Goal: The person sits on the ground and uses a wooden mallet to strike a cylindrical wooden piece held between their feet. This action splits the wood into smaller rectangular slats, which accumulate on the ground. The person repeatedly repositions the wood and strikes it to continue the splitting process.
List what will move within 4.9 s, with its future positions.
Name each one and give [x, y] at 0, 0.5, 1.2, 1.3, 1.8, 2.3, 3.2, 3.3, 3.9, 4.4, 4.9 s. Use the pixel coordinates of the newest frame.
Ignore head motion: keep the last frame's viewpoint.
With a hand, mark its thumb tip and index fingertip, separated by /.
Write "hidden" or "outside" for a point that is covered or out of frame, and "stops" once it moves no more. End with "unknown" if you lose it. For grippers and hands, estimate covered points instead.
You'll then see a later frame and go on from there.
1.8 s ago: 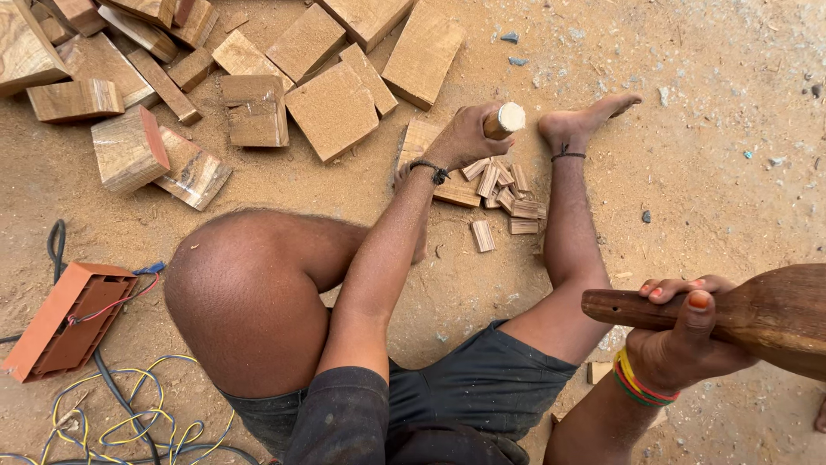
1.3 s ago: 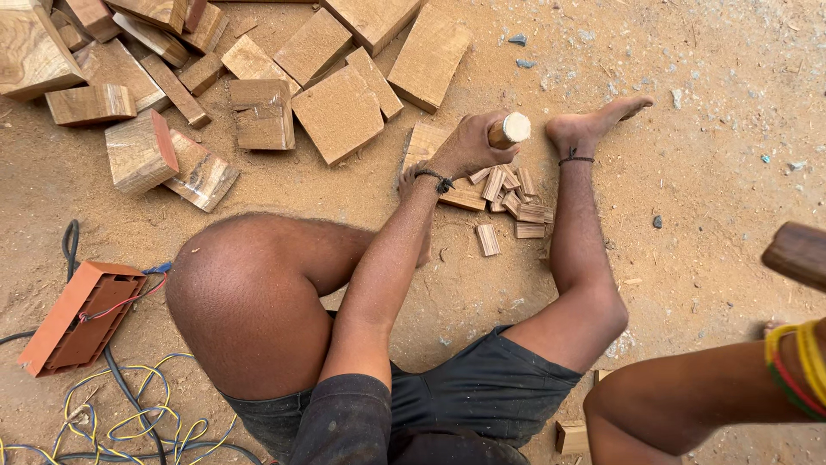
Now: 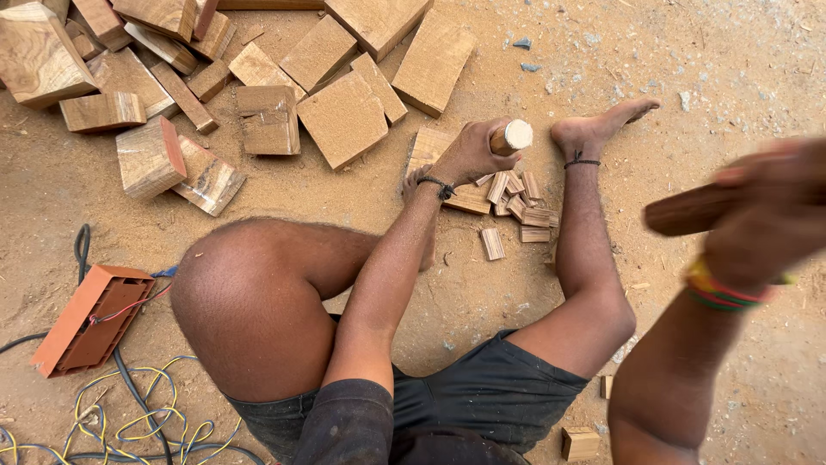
wooden mallet: [781, 187] [654, 156] [553, 161] [545, 160] [766, 166] [610, 151] [650, 366] [641, 382] [569, 416] hidden hidden
chisel with round wooden handle: [510, 138] [503, 138] [499, 163] [499, 166] [497, 181] [491, 166] [529, 179] [530, 177] [489, 149] [410, 131] [400, 104]
left hand: [521, 159]/[517, 125] [513, 158]/[511, 125] [510, 167]/[500, 165] [504, 174]/[504, 151] [496, 200]/[502, 174] [496, 183]/[499, 164] [544, 201]/[541, 180] [549, 196]/[543, 177] [519, 164]/[505, 153] [447, 126]/[435, 123] [435, 98]/[419, 100]
right hand: [671, 194]/[756, 155] [585, 225]/[633, 208] [580, 223]/[628, 172] [566, 223]/[612, 169] [628, 204]/[676, 199] [583, 219]/[642, 189] [593, 379]/[610, 377] [589, 399]/[599, 396] [562, 428]/[569, 429] [496, 210]/[515, 190] [479, 220]/[486, 214]

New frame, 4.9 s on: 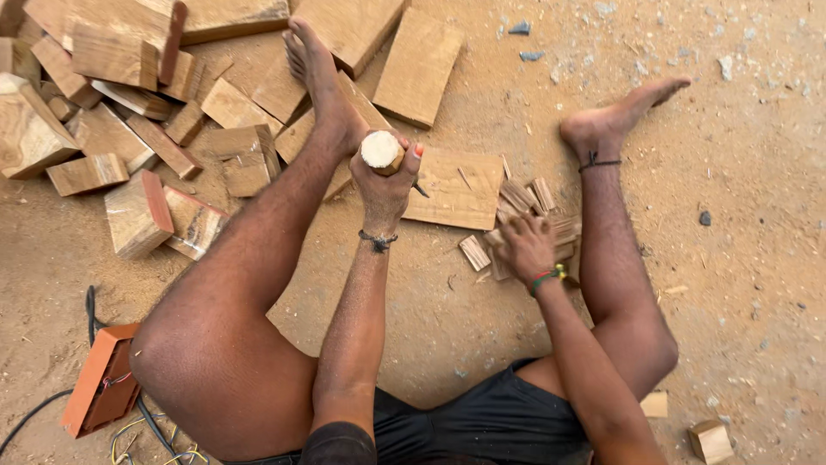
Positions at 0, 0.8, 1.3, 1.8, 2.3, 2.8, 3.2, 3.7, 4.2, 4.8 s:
chisel with round wooden handle: [383, 155] [381, 166] [398, 166] [411, 195] [370, 256] [371, 234] [421, 188] [461, 185] [487, 193] [503, 197]
small rectangular wood piece: hidden hidden hidden hidden hidden hidden [529, 234] [531, 213] [475, 217] hidden
left hand: [418, 145]/[404, 148] [411, 155]/[398, 154] [427, 157]/[414, 157] [449, 185]/[428, 181] [418, 250]/[399, 248] [414, 221]/[398, 212] [462, 181]/[446, 170] [503, 177]/[480, 172] [524, 185]/[505, 180] [537, 196]/[517, 186]
right hand: [497, 240]/[505, 231] [430, 241]/[444, 209] [450, 263]/[462, 226] [470, 274]/[479, 264] [484, 270]/[482, 258] [539, 238]/[537, 221] [525, 244]/[537, 231] [535, 219]/[543, 206] [481, 222]/[477, 211] [477, 218]/[476, 212]

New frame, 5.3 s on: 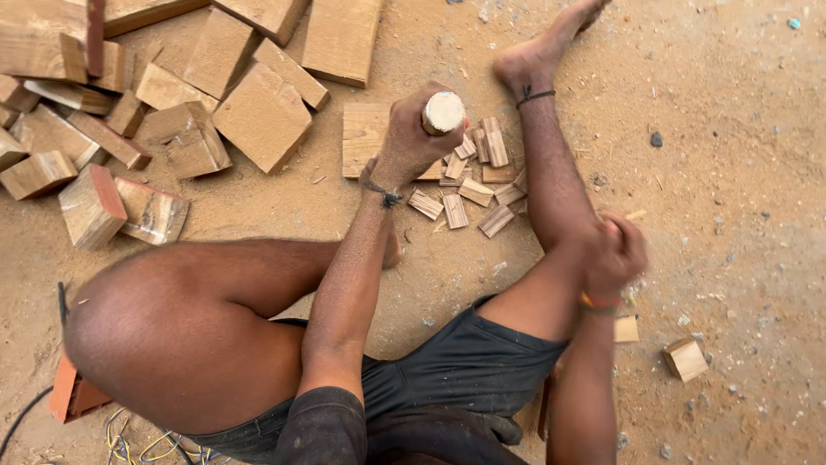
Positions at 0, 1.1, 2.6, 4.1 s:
wooden mallet: [546, 403] [585, 376] [487, 141] [651, 202]
chisel with round wooden handle: [441, 116] [483, 145] [464, 110] [472, 109]
left hand: [469, 118]/[459, 102] [492, 166]/[492, 142] [481, 136]/[480, 97] [491, 128]/[484, 100]
right hand: [613, 225]/[610, 217] [569, 368]/[589, 375] [565, 191]/[647, 127] [610, 229]/[628, 223]

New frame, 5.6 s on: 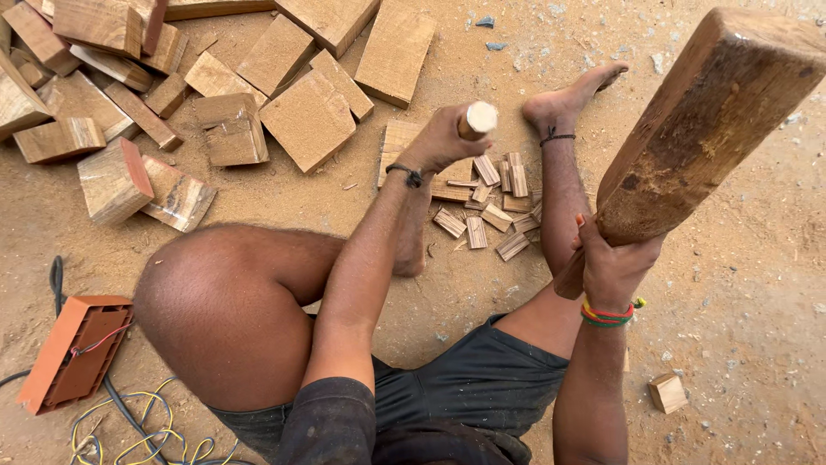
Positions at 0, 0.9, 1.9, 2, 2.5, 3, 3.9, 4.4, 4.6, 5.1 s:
wooden mallet: [671, 155] [637, 116] [639, 223] [635, 231] [649, 226] [609, 221] [568, 232] [470, 272] [469, 259] [469, 259]
chisel with round wooden handle: [476, 123] [484, 137] [491, 128] [489, 126] [488, 131] [487, 122] [486, 124] [450, 103] [422, 89] [451, 102]
left hand: [495, 145]/[491, 121] [498, 157]/[494, 131] [506, 144]/[500, 125] [505, 140]/[498, 121] [502, 146]/[497, 126] [502, 138]/[496, 113] [500, 139]/[495, 109] [484, 107]/[474, 91] [460, 89]/[451, 81] [479, 108]/[467, 94]
right hand: [586, 218]/[638, 201] [595, 186]/[684, 141] [582, 260]/[610, 247] [579, 266]/[603, 255] [586, 260]/[615, 251] [559, 263]/[586, 252] [540, 272]/[572, 245] [500, 316]/[485, 286] [492, 186]/[494, 171] [433, 169]/[436, 168]

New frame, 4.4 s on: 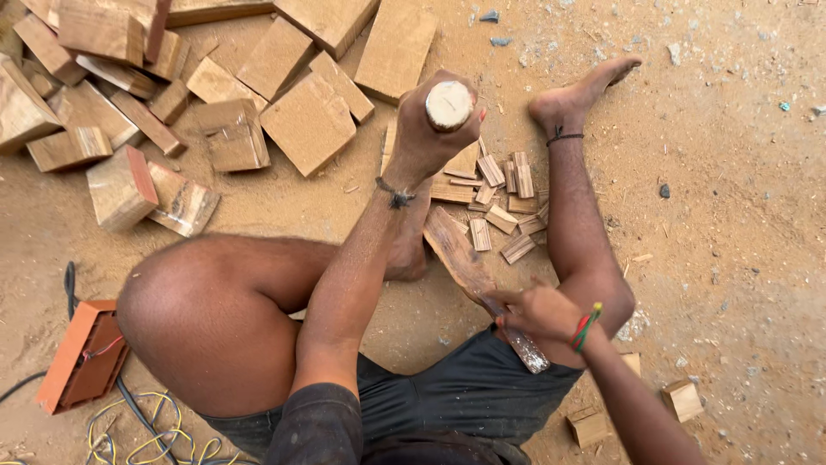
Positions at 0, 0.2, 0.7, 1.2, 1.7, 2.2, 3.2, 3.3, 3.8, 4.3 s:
chisel with round wooden handle: [448, 108] [418, 95] [449, 107] [450, 114] [470, 121] [469, 124] [470, 143] [487, 138] [470, 144] [455, 149]
left hand: [483, 112]/[472, 96] [457, 94]/[448, 85] [478, 113]/[466, 98] [477, 118]/[467, 103] [495, 128]/[480, 114] [491, 138]/[480, 117] [495, 157]/[486, 131] [497, 157]/[496, 131] [484, 167]/[477, 142] [472, 159]/[465, 144]
right hand: [505, 323]/[490, 292] [496, 189]/[498, 174] [437, 172]/[440, 170] [443, 176]/[442, 173] [499, 158]/[500, 150] [521, 148]/[524, 140] [410, 60]/[449, 95] [442, 30]/[464, 67] [421, 92]/[450, 127] [464, 177]/[476, 135]

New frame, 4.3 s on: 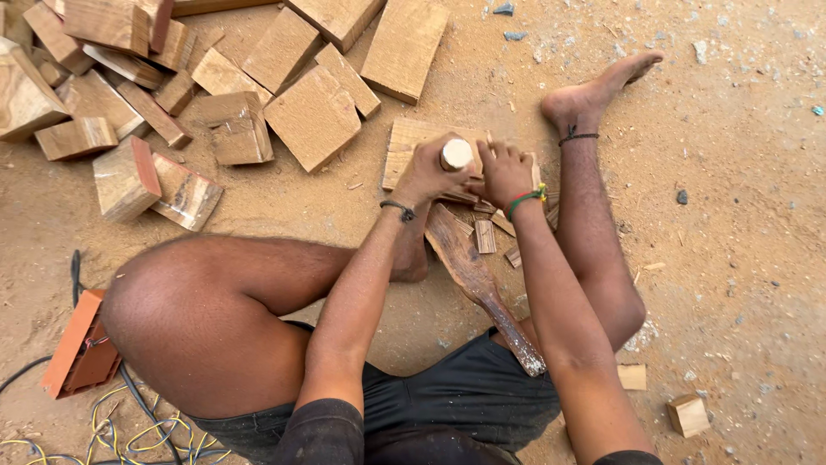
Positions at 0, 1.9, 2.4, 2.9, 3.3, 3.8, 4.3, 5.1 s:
chisel with round wooden handle: [456, 156] [454, 162] [445, 145] [415, 131] [402, 128] [426, 134] [437, 159] [442, 142]
small wooden slat: hidden hidden hidden hidden hidden [512, 183] [532, 175] [470, 182]
left hand: [473, 167]/[466, 151] [484, 163]/[465, 155] [481, 148]/[469, 140] [449, 130]/[436, 121] [435, 120]/[423, 115] [456, 131]/[442, 118] [475, 153]/[459, 145] [473, 140]/[453, 127]
right hand: [466, 184]/[480, 140] [806, 363]/outside [692, 300]/[708, 294] [531, 187]/[540, 182] [495, 170]/[514, 163] [509, 182]/[521, 187] [529, 190]/[531, 184] [482, 172]/[483, 161]

